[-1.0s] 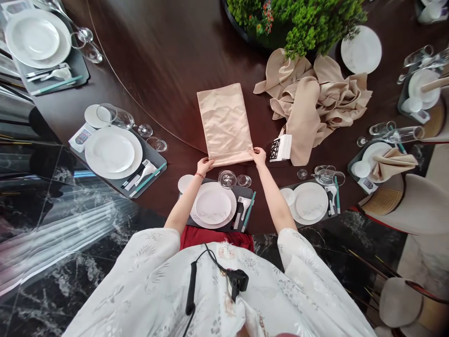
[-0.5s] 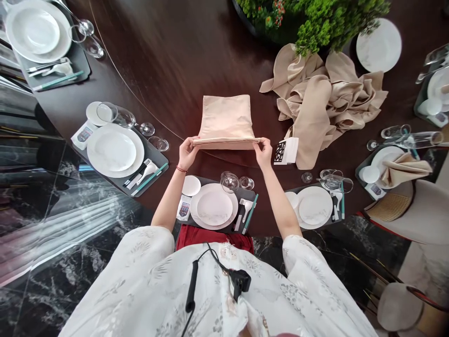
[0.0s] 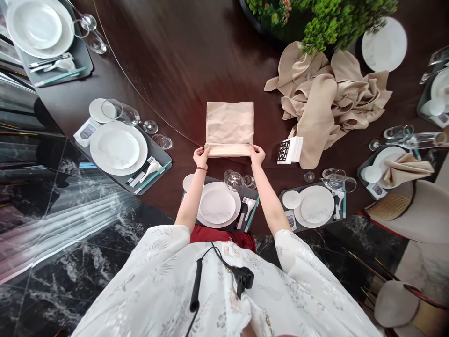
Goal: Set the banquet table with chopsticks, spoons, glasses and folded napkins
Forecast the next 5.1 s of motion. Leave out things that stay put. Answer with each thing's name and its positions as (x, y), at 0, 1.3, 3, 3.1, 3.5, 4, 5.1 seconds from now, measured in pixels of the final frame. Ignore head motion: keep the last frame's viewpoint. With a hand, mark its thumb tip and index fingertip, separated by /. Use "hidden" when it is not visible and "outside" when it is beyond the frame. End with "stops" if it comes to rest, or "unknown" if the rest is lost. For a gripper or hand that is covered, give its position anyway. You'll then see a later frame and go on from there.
beige cloth napkin: (229, 129) (228, 143) (238, 142) (238, 142) (231, 144) (227, 146) (283, 216)
left hand: (210, 147)/(206, 147) (218, 147)/(217, 152) (233, 136)/(230, 137) (232, 138)/(227, 136) (233, 145)/(233, 150) (237, 142)/(234, 146) (280, 228)/(296, 214)
right hand: (251, 145)/(251, 146) (248, 150)/(250, 150) (249, 139)/(249, 145) (245, 146)/(248, 147) (242, 152)/(236, 145) (233, 153)/(226, 151) (284, 197)/(277, 197)

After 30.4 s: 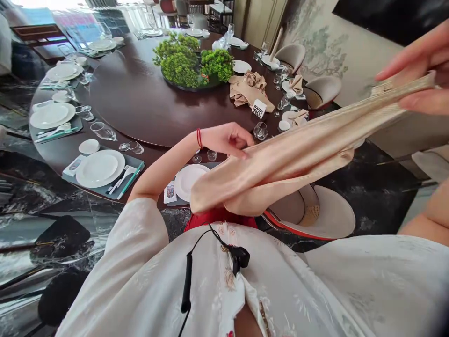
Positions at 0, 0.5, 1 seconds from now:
beige cloth napkin: (302, 154) (334, 176) (235, 196)
left hand: (248, 145)/(238, 142) (204, 178)/(202, 180) (257, 158)/(254, 134)

